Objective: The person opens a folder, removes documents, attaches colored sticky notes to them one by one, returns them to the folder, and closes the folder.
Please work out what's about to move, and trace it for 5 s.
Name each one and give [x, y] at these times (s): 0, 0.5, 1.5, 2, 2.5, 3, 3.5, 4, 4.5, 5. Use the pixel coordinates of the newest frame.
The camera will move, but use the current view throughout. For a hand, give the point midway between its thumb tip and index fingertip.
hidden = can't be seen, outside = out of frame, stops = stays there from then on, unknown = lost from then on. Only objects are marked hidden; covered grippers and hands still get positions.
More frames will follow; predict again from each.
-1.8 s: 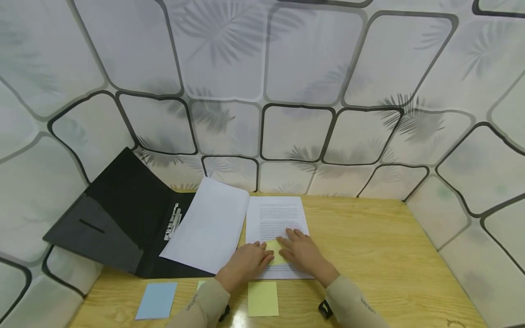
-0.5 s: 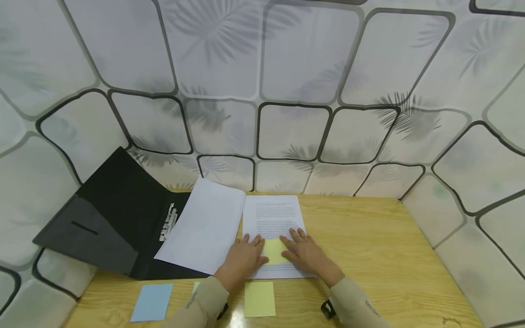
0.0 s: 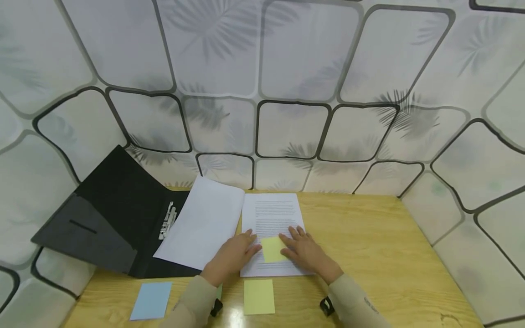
white printed document: [251, 225] [243, 229] [241, 232] [242, 232] [241, 231] [246, 229] [261, 227] [273, 234] [276, 233] [277, 231]
left hand: [256, 241] [169, 228] [173, 242] [177, 243] [179, 236] [195, 224] [239, 225] [264, 231] [265, 229] [245, 233]

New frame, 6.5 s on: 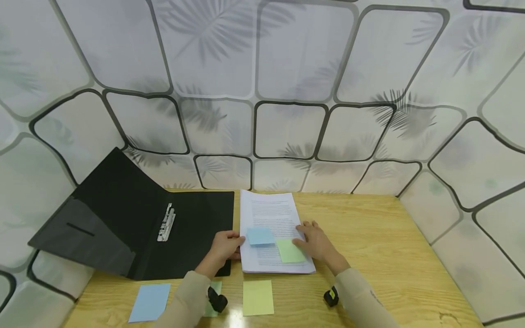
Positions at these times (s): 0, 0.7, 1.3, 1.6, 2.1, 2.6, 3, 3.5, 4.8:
black clip folder: [135, 224] [135, 224] [135, 224] [135, 224] [135, 224] [135, 224] [154, 224] [189, 224] [210, 228]
white printed document: [276, 231] [272, 229] [272, 233] [272, 232] [272, 229] [271, 229] [271, 229] [271, 232] [264, 231]
left hand: [244, 236] [240, 235] [229, 233] [187, 234] [120, 272] [98, 264] [120, 260] [159, 256] [179, 261]
right hand: [295, 232] [300, 222] [298, 224] [298, 224] [299, 221] [299, 220] [298, 219] [297, 223] [291, 223]

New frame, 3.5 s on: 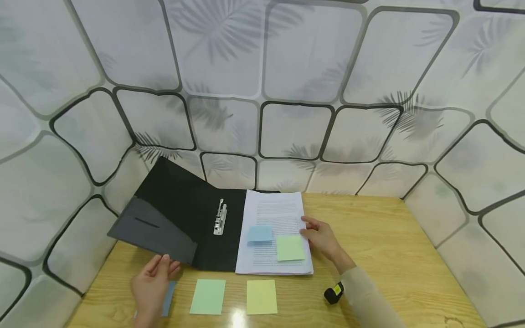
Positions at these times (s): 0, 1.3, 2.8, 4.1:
black clip folder: [195, 222] [216, 227] [214, 209] [214, 209]
left hand: [165, 253] [184, 258] [230, 213] [232, 203]
right hand: [301, 223] [295, 223] [277, 254] [277, 254]

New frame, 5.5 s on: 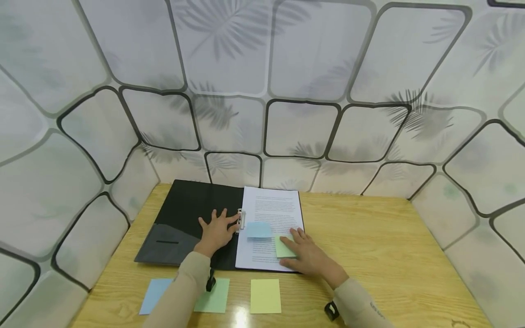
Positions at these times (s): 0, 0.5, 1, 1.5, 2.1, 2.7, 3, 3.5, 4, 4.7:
black clip folder: [220, 206] [220, 206] [220, 206] [220, 206] [223, 229] [222, 227] [224, 226] [230, 227] [234, 233] [231, 232]
left hand: [239, 219] [239, 219] [239, 219] [211, 215] [154, 221] [154, 211] [164, 198] [188, 187] [218, 184] [227, 186]

